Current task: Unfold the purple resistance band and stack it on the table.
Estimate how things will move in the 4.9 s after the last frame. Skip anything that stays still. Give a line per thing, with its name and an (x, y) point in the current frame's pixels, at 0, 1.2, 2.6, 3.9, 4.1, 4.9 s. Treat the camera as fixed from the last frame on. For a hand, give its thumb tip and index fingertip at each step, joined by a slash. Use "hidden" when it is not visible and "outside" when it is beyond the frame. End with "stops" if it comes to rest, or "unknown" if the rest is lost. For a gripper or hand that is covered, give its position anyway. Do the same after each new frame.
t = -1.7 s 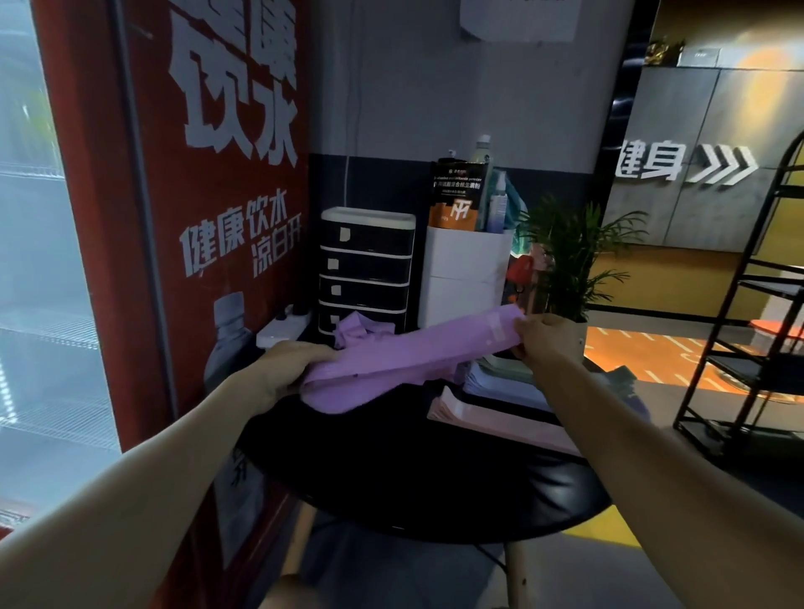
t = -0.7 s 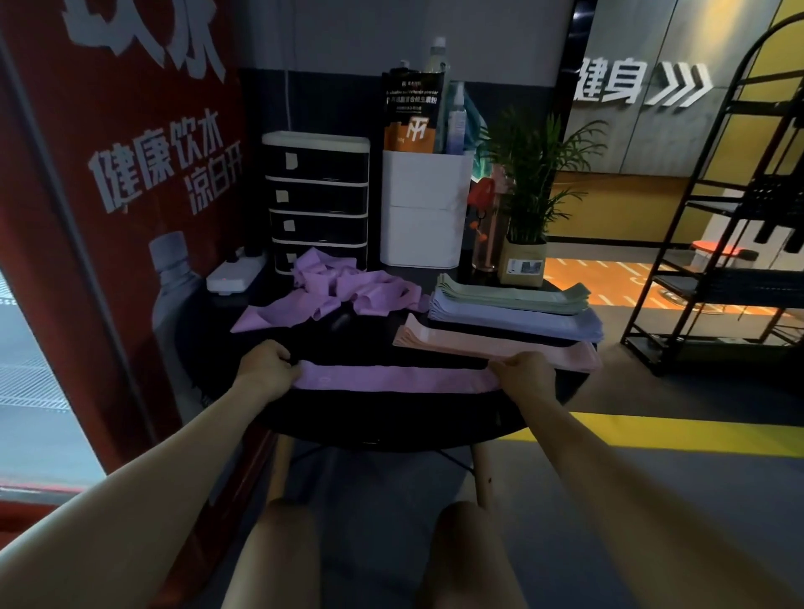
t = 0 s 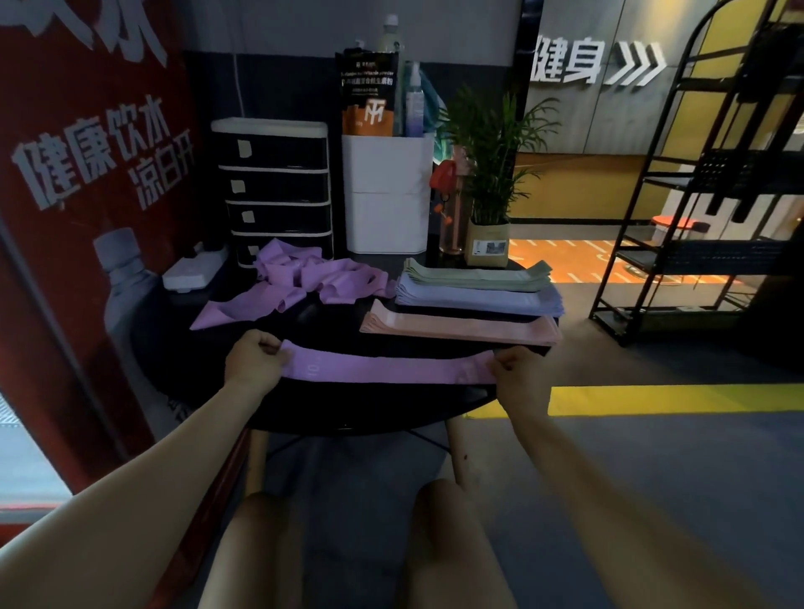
purple resistance band: (387, 369) (355, 339) stops
purple resistance band: (352, 284) (352, 284) (327, 250) (278, 219) (278, 224) (250, 228)
left hand: (288, 349)/(277, 345) (303, 298)/(299, 291) (309, 243)/(308, 229) (201, 152)/(208, 148) (194, 138)/(204, 135) (250, 136)/(264, 114)
right hand: (493, 359)/(493, 366) (383, 291)/(376, 288) (316, 215)/(316, 214) (295, 146)/(291, 140) (286, 179)/(278, 171) (264, 127)/(255, 137)

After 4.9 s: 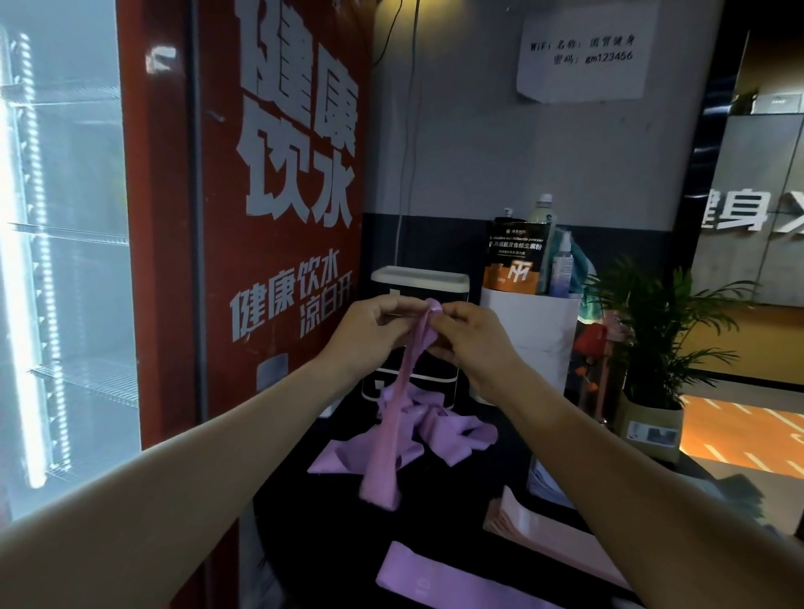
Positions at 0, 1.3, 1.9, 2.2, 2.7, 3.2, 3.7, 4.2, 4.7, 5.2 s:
purple resistance band: (397, 408) (419, 415) (434, 437) (442, 433) (469, 433) (470, 431) (493, 537) (418, 579) (414, 587) (481, 569)
left hand: (416, 319)/(434, 304) (430, 323)/(439, 323) (453, 327)/(459, 340) (473, 332)/(472, 342) (472, 301)/(480, 297) (408, 349)/(413, 334) (386, 451)/(394, 446) (388, 474)/(394, 454) (377, 494)/(375, 469) (371, 476)/(372, 454)
right hand: (430, 311)/(419, 316) (445, 316)/(439, 308) (465, 312)/(458, 309) (477, 314)/(470, 314) (471, 396)/(469, 377) (533, 495)/(544, 509) outside outside outside outside

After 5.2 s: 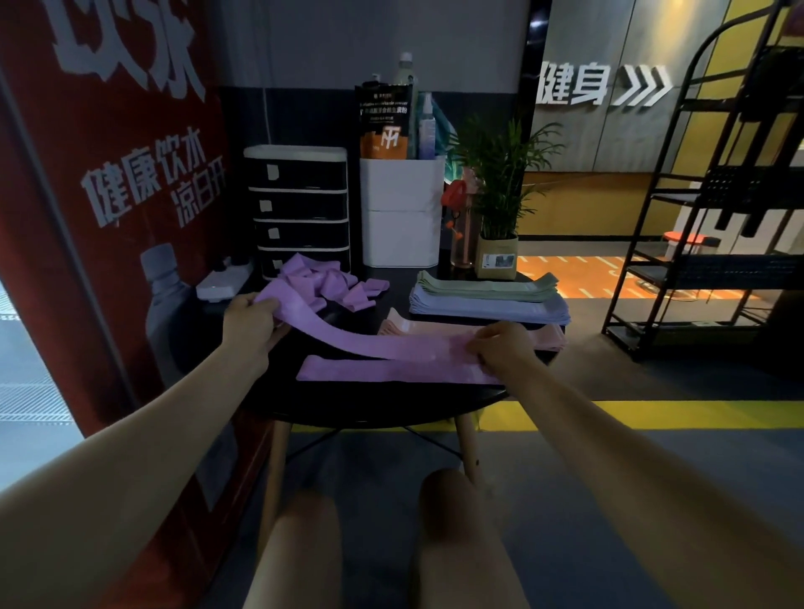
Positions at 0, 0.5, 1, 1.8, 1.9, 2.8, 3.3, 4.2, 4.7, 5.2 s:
purple resistance band: (371, 345) (392, 371) (399, 372) (399, 370) (398, 370) (399, 370) (386, 369) stops
purple resistance band: (273, 311) (273, 311) (273, 311) (273, 311) (273, 311) (273, 311) (273, 311) (275, 286) (266, 262) (277, 265)
left hand: (275, 304)/(274, 291) (300, 354)/(298, 353) (303, 358)/(298, 350) (301, 359)/(301, 346) (301, 363)/(307, 348) (301, 369)/(309, 363) (292, 328)/(290, 316) (259, 287)/(258, 286) (256, 218)/(264, 214) (233, 193)/(245, 192)
right hand: (469, 350)/(476, 349) (490, 360)/(497, 359) (499, 353)/(501, 352) (399, 366)/(402, 346) (390, 374)/(394, 350) (392, 375)/(393, 360) (358, 335)/(356, 320) (306, 304)/(304, 288) (286, 275)/(279, 271) (314, 222)/(302, 224)

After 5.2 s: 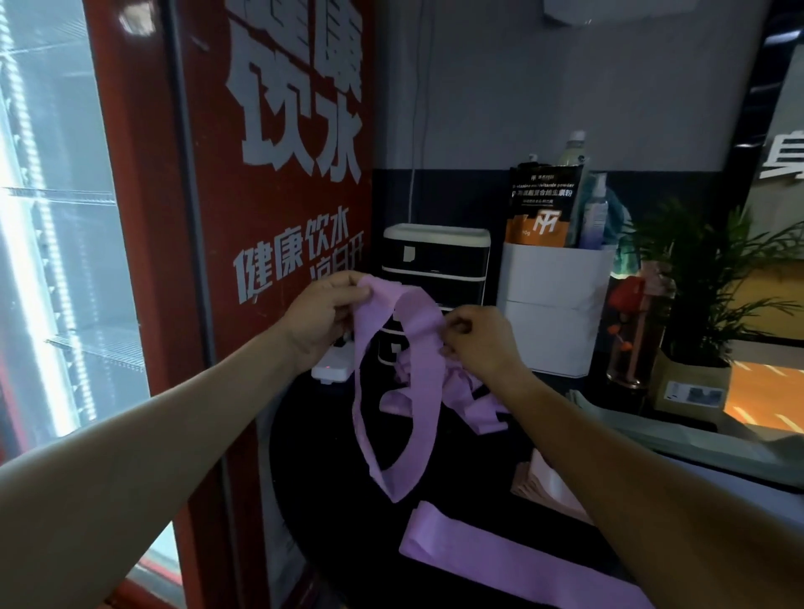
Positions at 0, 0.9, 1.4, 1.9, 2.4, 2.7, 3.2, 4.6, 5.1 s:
purple resistance band: (400, 383) (416, 385) (396, 388) (404, 384) (405, 348) (431, 344) (531, 401) (549, 530) (545, 527)
left hand: (366, 291)/(380, 293) (399, 346)/(401, 338) (387, 304)/(386, 299) (373, 286)/(380, 287) (400, 238)/(413, 251) (433, 206)/(445, 214) (511, 263)/(513, 260) (416, 423)/(423, 427) (414, 442)/(413, 429)
right hand: (451, 329)/(438, 331) (438, 294)/(426, 288) (417, 306)/(416, 287) (418, 299)/(410, 300) (418, 249)/(412, 254) (449, 210)/(426, 216) (509, 304)/(517, 313) (709, 546)/(746, 593) (740, 604)/outside

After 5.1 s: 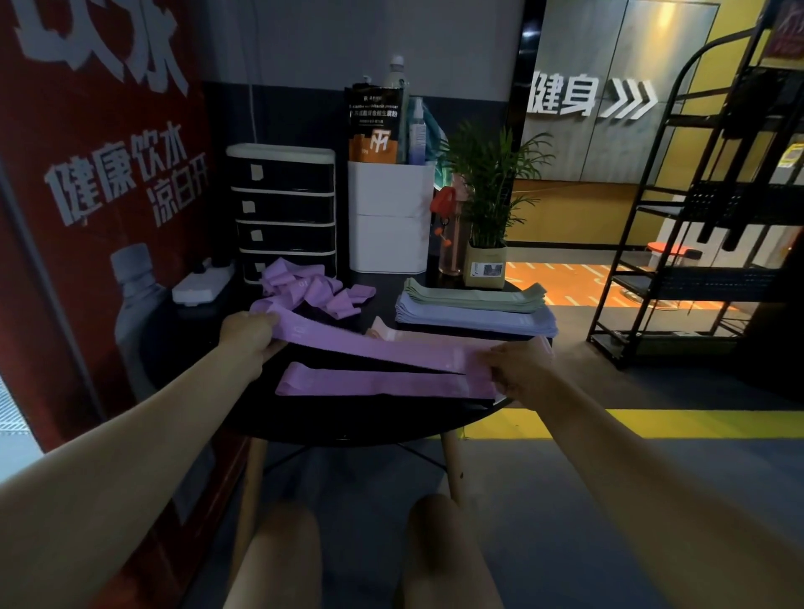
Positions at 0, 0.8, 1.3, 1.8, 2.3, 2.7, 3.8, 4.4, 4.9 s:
purple resistance band: (374, 348) (388, 381) (381, 382) (376, 384) (312, 289) stops
purple resistance band: (345, 300) (345, 300) (345, 300) (345, 300) (345, 300) (335, 296) (314, 238) (323, 236) (323, 260)
left hand: (277, 316)/(277, 310) (286, 367)/(284, 366) (283, 376)/(277, 367) (285, 363)/(280, 359) (301, 310)/(294, 302) (302, 309)/(297, 297) (320, 228)/(315, 212) (320, 250)/(326, 249) (286, 245)/(283, 249)
right hand: (477, 359)/(488, 361) (486, 373)/(492, 382) (486, 379)/(492, 378) (480, 364)/(481, 368) (378, 307)/(381, 305) (342, 309)/(344, 298) (320, 193)/(319, 193) (343, 162)/(340, 165) (355, 220)/(357, 219)

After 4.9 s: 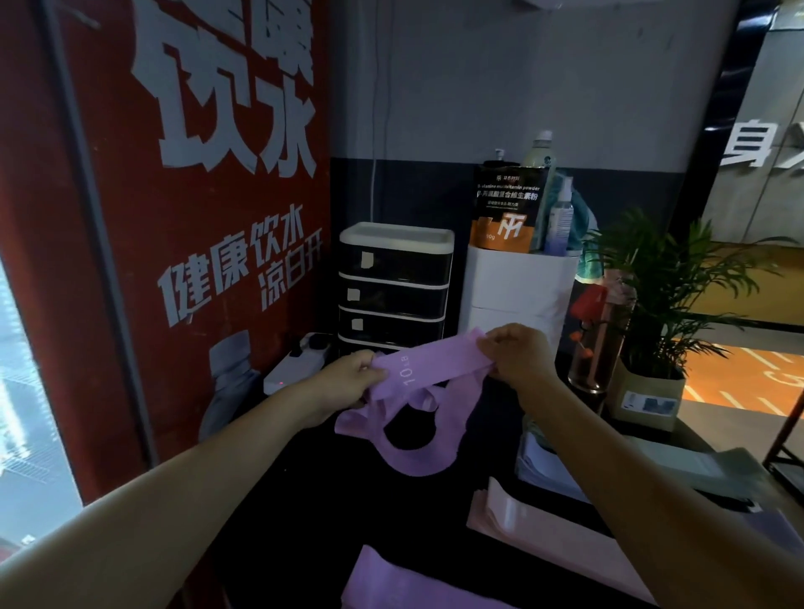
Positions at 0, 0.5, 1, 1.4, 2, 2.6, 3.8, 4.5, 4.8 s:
purple resistance band: (430, 399) (388, 421) (384, 407) (386, 406) (410, 412) (502, 591) outside stops
left hand: (387, 371)/(383, 377) (361, 373)/(362, 359) (330, 338)/(333, 330) (300, 337)/(306, 332) (301, 359)/(300, 352) (360, 486)/(360, 476) (364, 564)/(365, 545) (376, 541)/(365, 519) (380, 492)/(372, 473)
right hand: (477, 342)/(481, 345) (403, 388)/(405, 375) (373, 410)/(378, 410) (436, 448)/(450, 441) (523, 457)/(538, 464) outside outside outside/(645, 593) (496, 517)/(498, 494)

